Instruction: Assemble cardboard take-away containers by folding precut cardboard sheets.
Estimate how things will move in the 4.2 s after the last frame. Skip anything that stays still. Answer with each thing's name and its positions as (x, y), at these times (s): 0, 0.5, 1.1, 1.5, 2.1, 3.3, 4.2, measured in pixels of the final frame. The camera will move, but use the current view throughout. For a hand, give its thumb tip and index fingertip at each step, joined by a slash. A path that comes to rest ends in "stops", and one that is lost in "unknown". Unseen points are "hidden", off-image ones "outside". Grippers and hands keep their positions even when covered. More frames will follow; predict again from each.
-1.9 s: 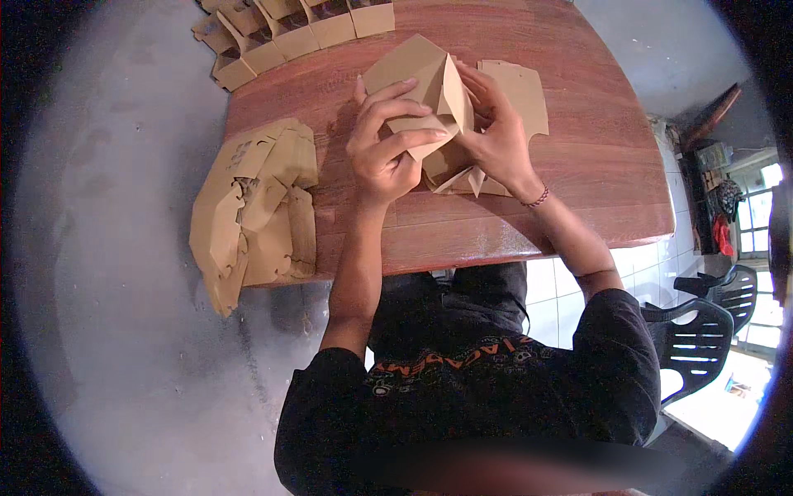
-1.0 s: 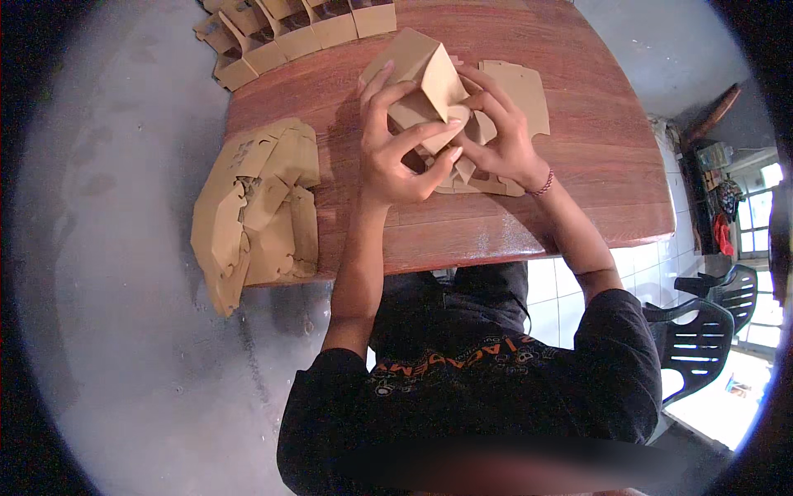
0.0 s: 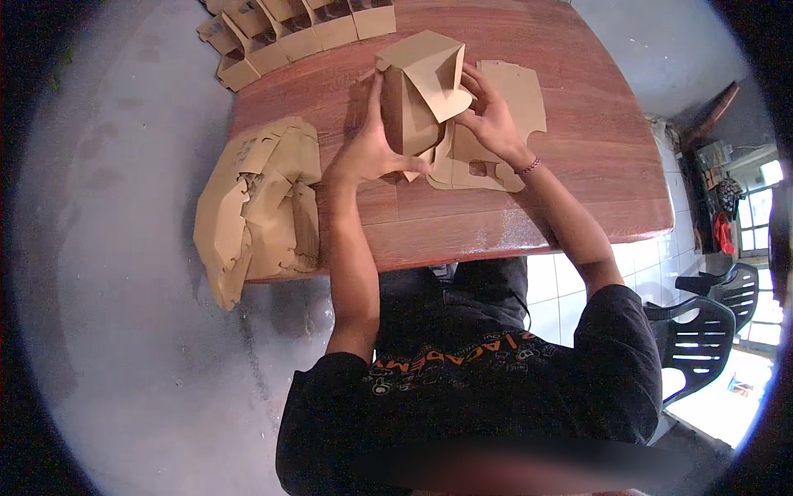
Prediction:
folded cardboard take-away container: (421, 97) (410, 96) (415, 96) (423, 98) (404, 79) (473, 135) (448, 113)
left hand: (433, 168)/(373, 72) (422, 157)/(365, 76) (422, 133)/(369, 69) (433, 132)/(365, 66) (422, 112)/(422, 89) (383, 130)/(428, 98) (379, 99)/(417, 89)
right hand: (447, 110)/(458, 62) (440, 116)/(450, 67) (435, 136)/(448, 69) (441, 137)/(452, 71) (434, 140)/(460, 71) (426, 162)/(414, 122) (449, 151)/(432, 121)

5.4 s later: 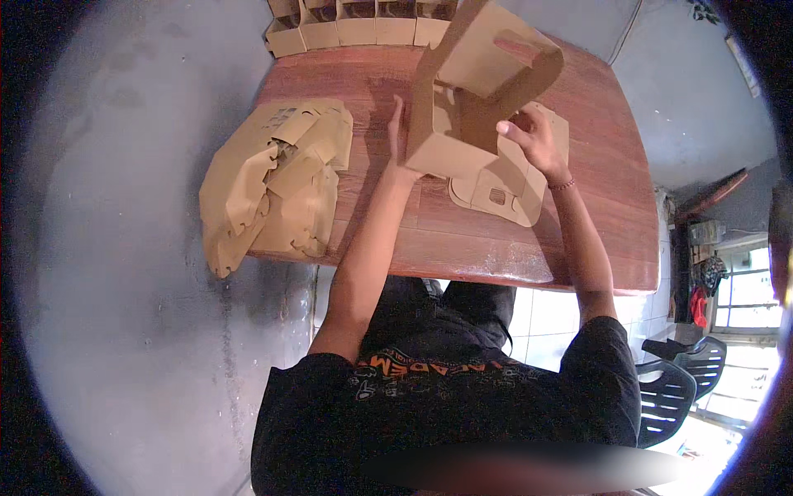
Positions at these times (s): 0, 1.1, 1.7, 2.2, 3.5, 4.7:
folded cardboard take-away container: (468, 105) (350, 56) (293, 68) (283, 60) (273, 62) (271, 61)
left hand: (389, 98)/(433, 98) (384, 121)/(398, 119) (387, 119)/(411, 117) (392, 112)/(421, 88) (382, 119)/(402, 115) (373, 118)/(396, 98)
right hand: (496, 123)/(493, 100) (362, 51)/(369, 33) (296, 65)/(307, 48) (284, 57)/(304, 39) (296, 90)/(301, 76) (297, 89)/(297, 77)

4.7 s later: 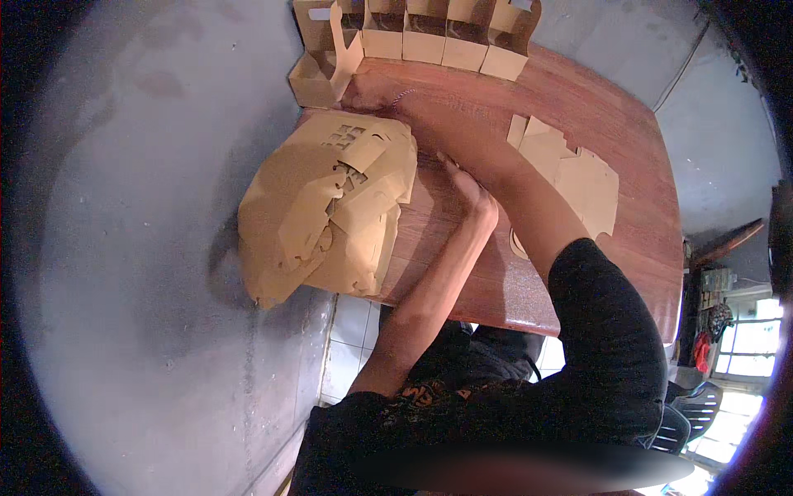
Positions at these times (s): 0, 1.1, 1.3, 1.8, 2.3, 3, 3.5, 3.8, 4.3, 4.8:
precut cardboard container sheet: (572, 184) (572, 184) (572, 205) (591, 214) (602, 201) (661, 198) (643, 207) (615, 186) (614, 215) (615, 207)
left hand: (437, 151)/(460, 132) (521, 167)/(506, 151) (543, 211)/(522, 173) (511, 255)/(523, 184) (535, 201)/(528, 174) (535, 176)/(526, 158) (512, 153)/(508, 134) (521, 161)/(517, 145) (521, 184)/(522, 177) (519, 165)/(527, 151)
right hand: (351, 101)/(351, 87) (496, 108)/(494, 96) (584, 162)/(593, 151) (548, 243)/(553, 189) (557, 228)/(560, 213) (657, 193)/(649, 186) (673, 187)/(658, 169) (637, 181)/(632, 174) (613, 183)/(625, 163) (618, 175)/(625, 164)

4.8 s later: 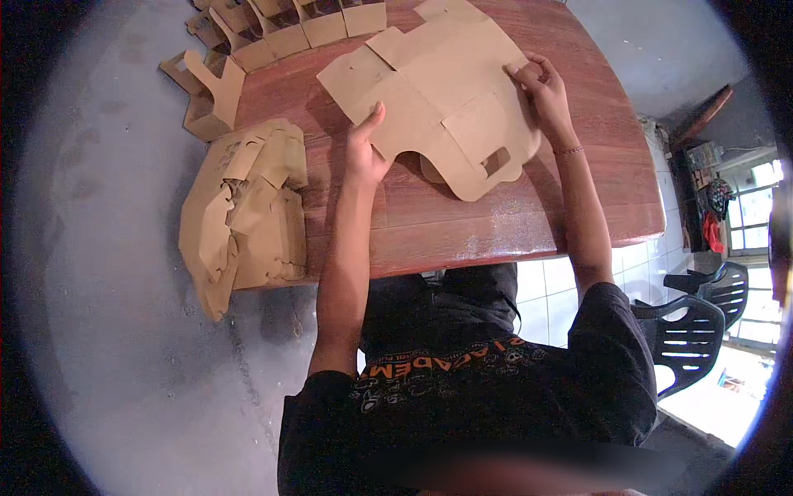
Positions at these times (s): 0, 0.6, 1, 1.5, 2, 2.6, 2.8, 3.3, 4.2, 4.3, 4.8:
precut cardboard container sheet: (444, 97) (442, 102) (437, 103) (440, 105) (427, 102) (463, 140) (455, 150) (472, 162) (451, 147) (450, 146) (447, 123)
left hand: (375, 106)/(391, 88) (385, 111)/(389, 94) (364, 103)/(377, 90) (382, 108)/(388, 93) (369, 105)/(380, 92) (356, 100)/(397, 114) (363, 117)/(385, 123) (412, 145)/(431, 133) (392, 125)/(404, 118) (391, 127)/(402, 118) (375, 83)/(393, 74)
right hand: (513, 69)/(522, 55) (513, 70)/(512, 59) (516, 73)/(510, 55) (508, 77)/(507, 58) (498, 82)/(506, 62) (511, 98)/(501, 80) (495, 105)/(487, 82) (481, 107)/(480, 74) (499, 124)/(488, 108) (500, 128)/(488, 115) (523, 111)/(518, 104)

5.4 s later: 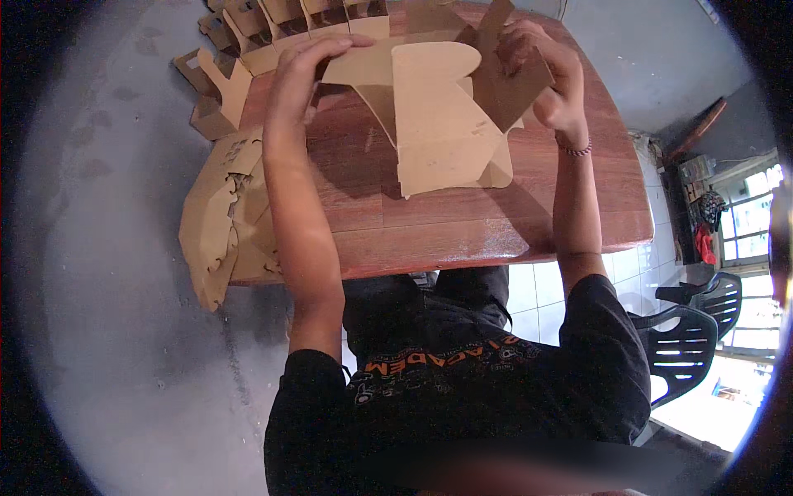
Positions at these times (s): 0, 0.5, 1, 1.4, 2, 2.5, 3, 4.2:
precut cardboard container sheet: (440, 105) (446, 138) (455, 138) (453, 136) (452, 143) (460, 151) (457, 149) (455, 158)
left hand: (350, 42)/(367, 42) (403, 163)/(382, 66) (412, 155)/(370, 62) (413, 164)/(388, 69) (419, 217)/(428, 110) (411, 162)/(430, 134) (407, 143)/(430, 119) (407, 148)/(432, 127)
right hand: (516, 72)/(516, 69) (488, 62)/(474, 50) (485, 89)/(468, 78) (486, 95)/(467, 85) (506, 109)/(509, 107) (497, 105)/(474, 98) (470, 116)/(461, 100) (461, 150)/(472, 128)

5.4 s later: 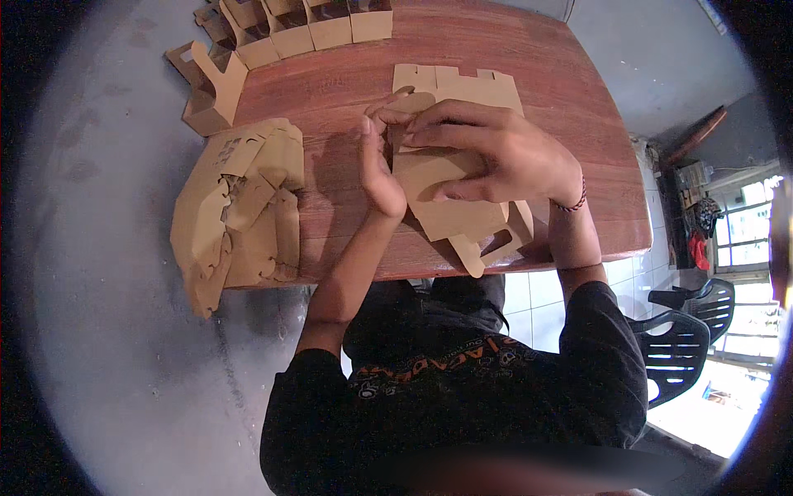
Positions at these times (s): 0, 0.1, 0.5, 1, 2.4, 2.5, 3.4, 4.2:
precut cardboard container sheet: (456, 184) (456, 183) (454, 121) (436, 142) (430, 150) (432, 149) (438, 151) (413, 157)
left hand: (356, 120)/(409, 115) (358, 124)/(413, 101) (344, 125)/(309, 87) (354, 105)/(360, 80) (383, 92)/(384, 64) (381, 92)/(380, 64) (385, 125)/(379, 116) (361, 141)/(359, 136)
right hand: (445, 193)/(418, 143) (447, 190)/(421, 140) (530, 136)/(504, 109) (489, 222)/(477, 154) (472, 231)/(436, 156) (474, 230)/(440, 158) (476, 225)/(446, 153) (472, 223)/(443, 166)

